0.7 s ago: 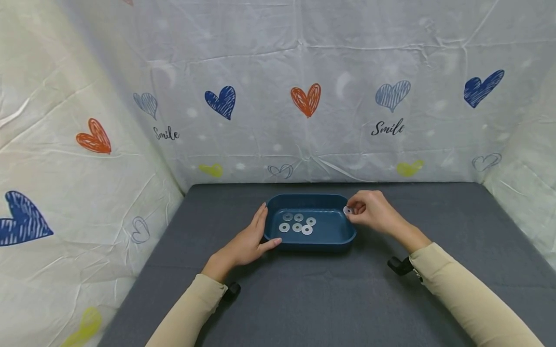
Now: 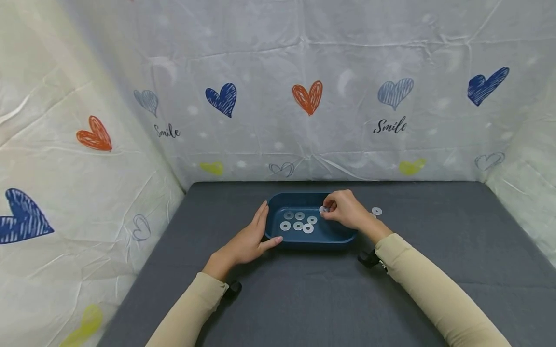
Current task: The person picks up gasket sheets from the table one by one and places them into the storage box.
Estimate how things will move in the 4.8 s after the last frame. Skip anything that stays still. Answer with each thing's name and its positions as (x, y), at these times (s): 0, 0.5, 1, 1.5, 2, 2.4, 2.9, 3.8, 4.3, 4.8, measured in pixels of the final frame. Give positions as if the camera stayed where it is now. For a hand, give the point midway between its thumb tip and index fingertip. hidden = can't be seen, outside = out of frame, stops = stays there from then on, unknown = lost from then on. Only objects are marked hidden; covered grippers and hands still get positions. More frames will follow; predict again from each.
right hand: (305, 210) (303, 215) (302, 216) (301, 216) (327, 205) (355, 205) (360, 207) (357, 209) stops

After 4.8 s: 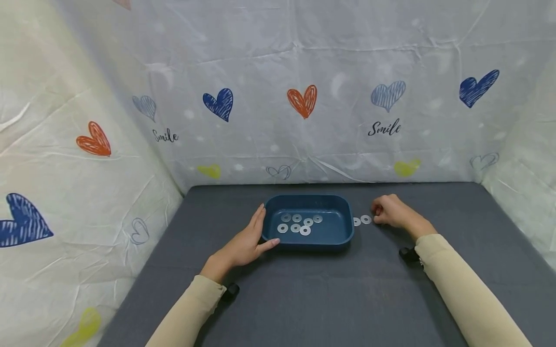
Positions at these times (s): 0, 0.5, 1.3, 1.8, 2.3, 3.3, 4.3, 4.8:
silver ring gasket: (366, 220) (366, 220) (366, 221) (366, 220) (370, 219) (376, 217) (342, 215) (320, 220)
right hand: (354, 213) (346, 216) (346, 219) (347, 219) (347, 219) (355, 216) (323, 216) (301, 219)

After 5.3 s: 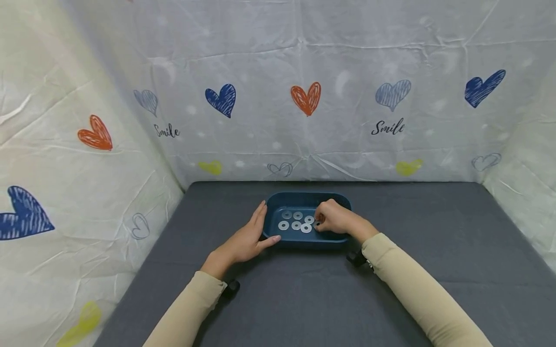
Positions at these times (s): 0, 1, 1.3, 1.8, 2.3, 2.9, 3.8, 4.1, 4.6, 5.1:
silver ring gasket: (306, 227) (302, 230) (301, 231) (295, 235) stops
right hand: (298, 225) (292, 221) (292, 220) (294, 222) (314, 220) (341, 219) (351, 215) (349, 215) (342, 216) (338, 217)

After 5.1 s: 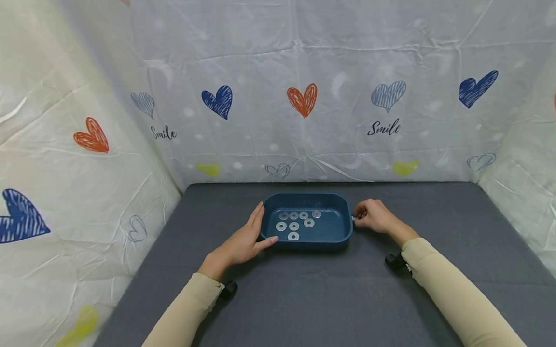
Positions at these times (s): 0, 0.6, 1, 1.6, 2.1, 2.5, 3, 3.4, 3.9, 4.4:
silver ring gasket: (354, 219) (354, 221) (355, 221) (354, 221) (359, 220) (363, 218) (364, 213) (351, 213) (321, 224) (313, 232)
right hand: (335, 218) (335, 219) (336, 220) (336, 221) (339, 220) (343, 218) (343, 213) (331, 215) (300, 224) (293, 233)

